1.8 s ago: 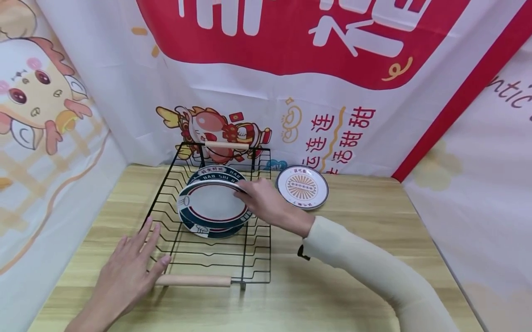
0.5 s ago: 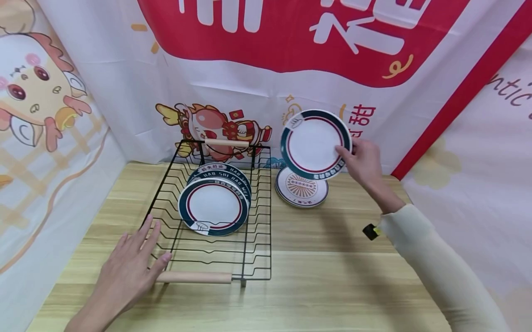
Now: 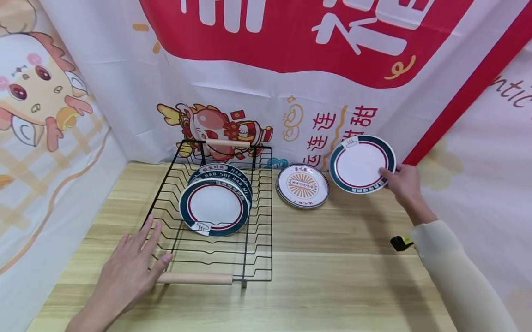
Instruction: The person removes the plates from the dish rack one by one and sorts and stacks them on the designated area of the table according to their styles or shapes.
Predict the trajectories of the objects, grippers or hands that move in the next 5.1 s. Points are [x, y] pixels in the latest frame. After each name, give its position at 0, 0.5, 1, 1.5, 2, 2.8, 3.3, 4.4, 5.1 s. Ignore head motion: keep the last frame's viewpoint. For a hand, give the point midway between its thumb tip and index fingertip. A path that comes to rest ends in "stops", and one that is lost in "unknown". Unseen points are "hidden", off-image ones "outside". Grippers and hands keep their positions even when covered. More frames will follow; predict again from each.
teal-rimmed plate with red ring: [362, 164] [376, 187] [377, 197] [372, 199] stops
right hand: [376, 168] [389, 192] [388, 204] [384, 210] [380, 215] [380, 207] [333, 178] [229, 183] [221, 191]

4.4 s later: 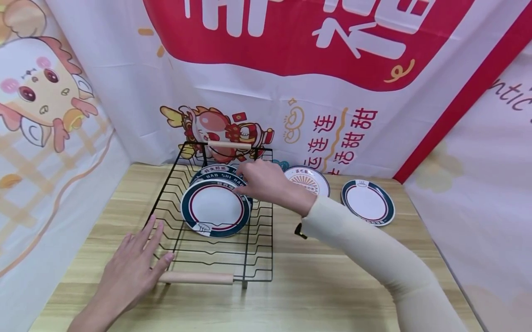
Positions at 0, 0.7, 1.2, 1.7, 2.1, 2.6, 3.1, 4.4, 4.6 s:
teal-rimmed plate with red ring: [215, 208] [215, 208] [215, 208] [216, 207] [216, 194] [234, 177] [273, 160] [383, 171] [389, 178]
right hand: [231, 184] [222, 192] [222, 192] [223, 193] [229, 184] [250, 169] [289, 154] [399, 171] [405, 178]

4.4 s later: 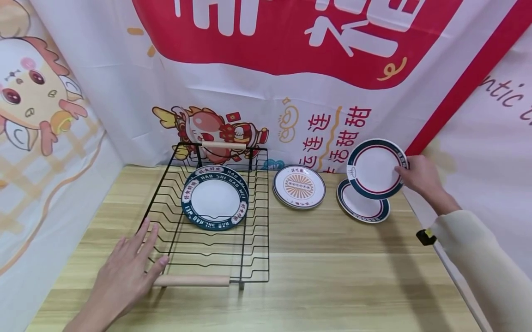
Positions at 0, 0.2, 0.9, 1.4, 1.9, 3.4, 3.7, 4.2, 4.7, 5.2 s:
teal-rimmed plate with red ring: [377, 169] [383, 175] [387, 190] [382, 198] [375, 199] [361, 200] stops
right hand: [394, 168] [399, 175] [403, 192] [398, 204] [392, 208] [380, 205] [361, 196] [319, 177] [275, 165] [238, 168]

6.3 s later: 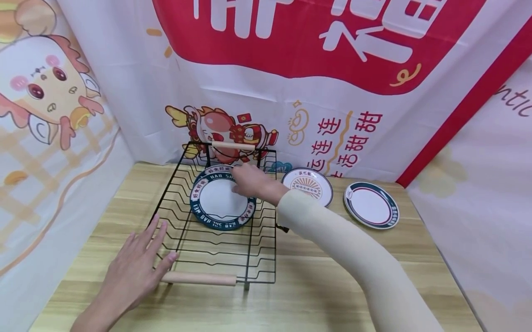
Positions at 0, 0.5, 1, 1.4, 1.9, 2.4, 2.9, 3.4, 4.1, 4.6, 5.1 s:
plate with lettered teal rim: [222, 201] [222, 201] [223, 198] [224, 190] [244, 166] [303, 169] [334, 201] [336, 230] [335, 245] [331, 251] [330, 254]
right hand: [227, 184] [227, 181] [228, 185] [235, 181] [265, 166] [322, 170] [350, 198] [352, 230] [349, 243] [347, 252] [348, 258]

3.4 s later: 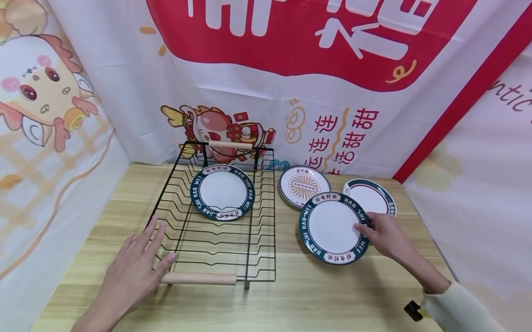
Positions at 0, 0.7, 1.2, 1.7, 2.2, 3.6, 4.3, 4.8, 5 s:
plate with lettered teal rim: [335, 228] [334, 242] [330, 249] [329, 251] stops
right hand: [351, 226] [348, 239] [346, 249] [347, 255] [348, 246] [330, 190] [291, 172] [267, 165] [260, 165]

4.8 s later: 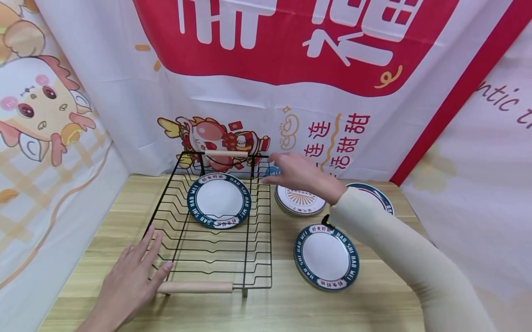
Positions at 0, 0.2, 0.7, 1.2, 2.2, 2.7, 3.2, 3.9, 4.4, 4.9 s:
plate with lettered teal rim: [218, 200] [218, 200] [218, 200] [219, 200] [219, 200] [219, 193] [225, 183] [247, 172] [278, 168] [316, 185]
right hand: [261, 172] [254, 173] [235, 181] [229, 187] [231, 188] [232, 183] [240, 177] [266, 169] [297, 167] [335, 185]

